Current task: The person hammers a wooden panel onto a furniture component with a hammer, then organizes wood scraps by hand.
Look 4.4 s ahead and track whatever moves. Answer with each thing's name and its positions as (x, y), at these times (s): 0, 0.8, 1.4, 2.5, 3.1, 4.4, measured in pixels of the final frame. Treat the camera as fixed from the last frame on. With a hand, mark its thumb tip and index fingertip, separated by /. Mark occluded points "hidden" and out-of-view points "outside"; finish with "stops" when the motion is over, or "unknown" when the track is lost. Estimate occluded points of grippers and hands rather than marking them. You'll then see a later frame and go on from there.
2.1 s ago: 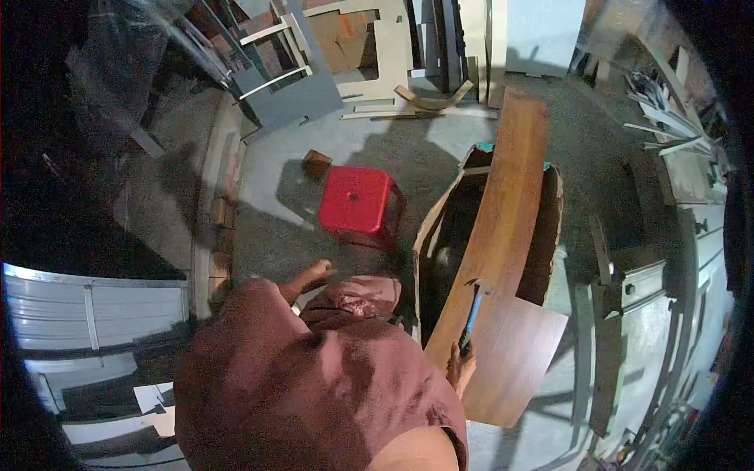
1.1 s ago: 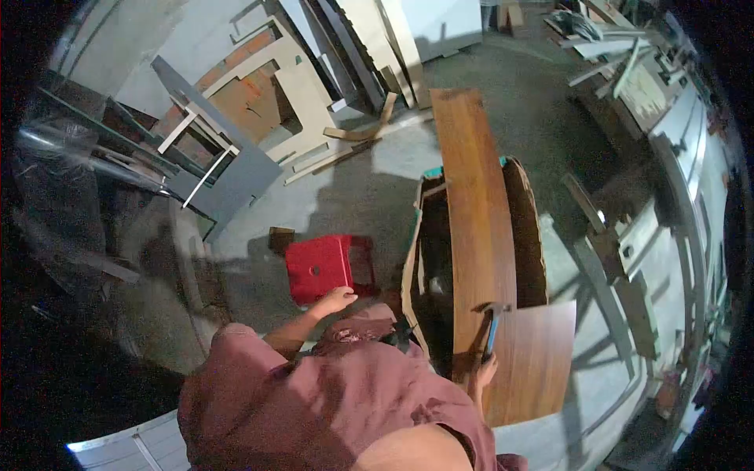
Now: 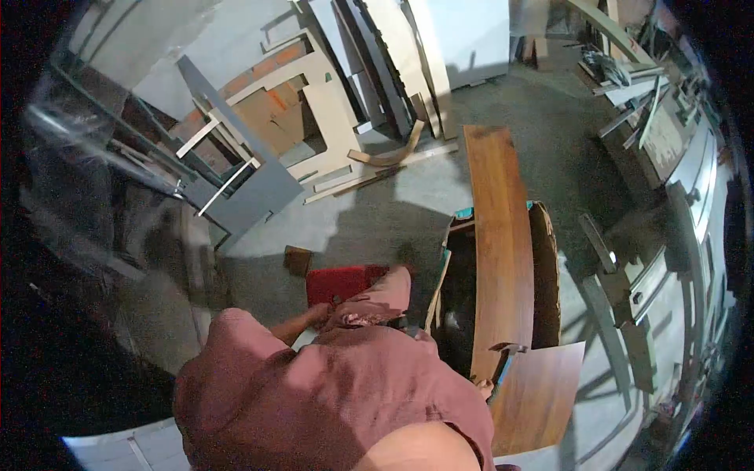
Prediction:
claw hammer with blue and black handle: (503, 370) (496, 386) stops
long cream board with notched end: (432, 65) (432, 65) (432, 65) (432, 65) (432, 65) (501, 64)
left hand: (336, 317)/(329, 320) (330, 176)/(328, 179) (361, 141)/(356, 147) outside/(412, 10) (410, 3)/(410, 11) (506, 1)/(510, 7)
right hand: (485, 376)/(488, 377) (463, 237)/(469, 237) (468, 190)/(465, 196) (492, 138)/(489, 149) (469, 147)/(470, 157) (418, 142)/(418, 152)

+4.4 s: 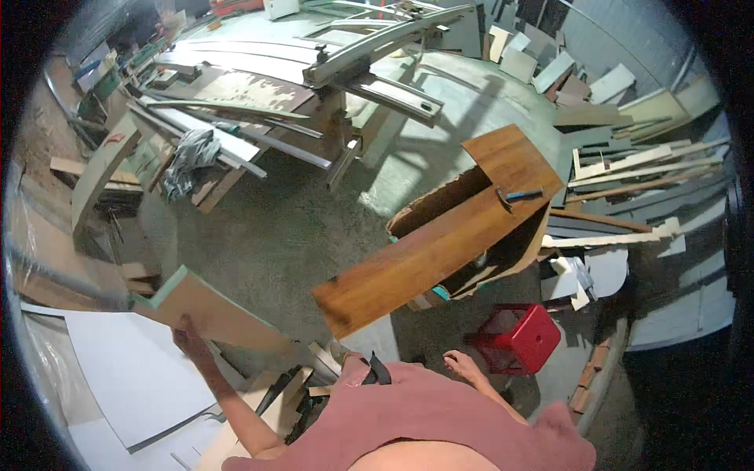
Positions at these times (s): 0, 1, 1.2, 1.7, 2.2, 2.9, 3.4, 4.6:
claw hammer with blue and black handle: (522, 195) (522, 195) (522, 195) (522, 195) (522, 195) (522, 195) (522, 195) (544, 204)
long cream board with notched end: (224, 318) (460, 209) (457, 240) (442, 298) (440, 299) (470, 251) (491, 241) (513, 231)
left hand: (180, 318)/(181, 310) (565, 177)/(538, 156) (436, 259)/(424, 240) (409, 345)/(391, 365) (427, 347)/(408, 360) (463, 278)/(446, 299) (482, 262)/(471, 285) (526, 233)/(520, 250)
right hand: (445, 359)/(446, 355) (464, 317)/(448, 316) (468, 316)/(454, 312) (488, 329)/(468, 326) (471, 324)/(452, 327) (500, 273)/(486, 280) (523, 248)/(522, 245) (552, 208)/(553, 202)

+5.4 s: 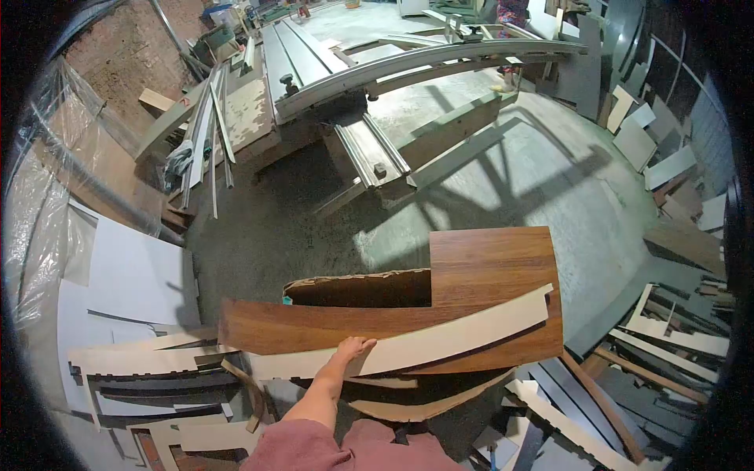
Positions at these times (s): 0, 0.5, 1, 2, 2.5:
claw hammer with blue and black handle: (485, 428) (491, 456) (478, 449) (466, 445) (465, 441)
long cream board with notched end: (400, 362) (413, 351) (399, 355) stops

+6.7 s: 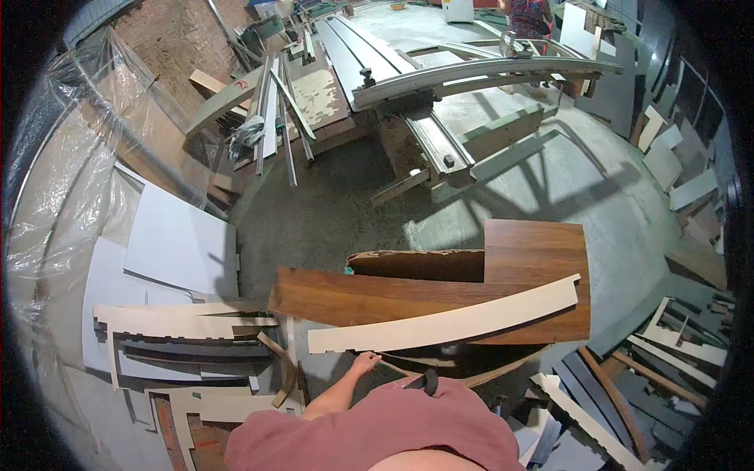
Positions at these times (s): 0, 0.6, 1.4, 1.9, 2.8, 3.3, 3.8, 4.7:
claw hammer with blue and black handle: hidden hidden hidden (547, 404) (547, 337) (547, 342) stops
left hand: (382, 356)/(378, 361) (387, 355)/(383, 359) (393, 349)/(387, 355) (407, 373)/(401, 381) (410, 406)/(407, 412) (459, 377)/(455, 383) (433, 395)/(429, 403) (440, 394)/(436, 401)
right hand: (489, 433)/(496, 439) (492, 423)/(500, 428) (497, 429)/(504, 433) (535, 412)/(539, 417) (543, 355)/(547, 357) (543, 361)/(545, 363) stops

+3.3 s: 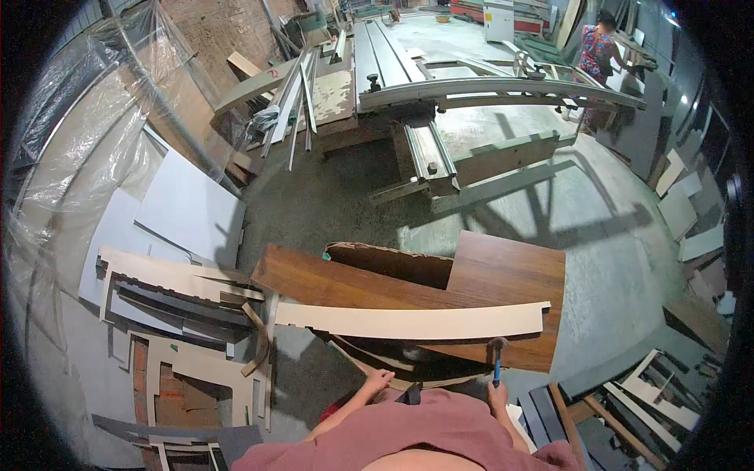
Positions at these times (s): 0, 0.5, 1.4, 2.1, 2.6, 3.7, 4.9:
left hand: (393, 373)/(390, 379) (367, 385)/(363, 392) (374, 385)/(370, 392) (378, 386)/(374, 393) (380, 387)/(376, 395) stops

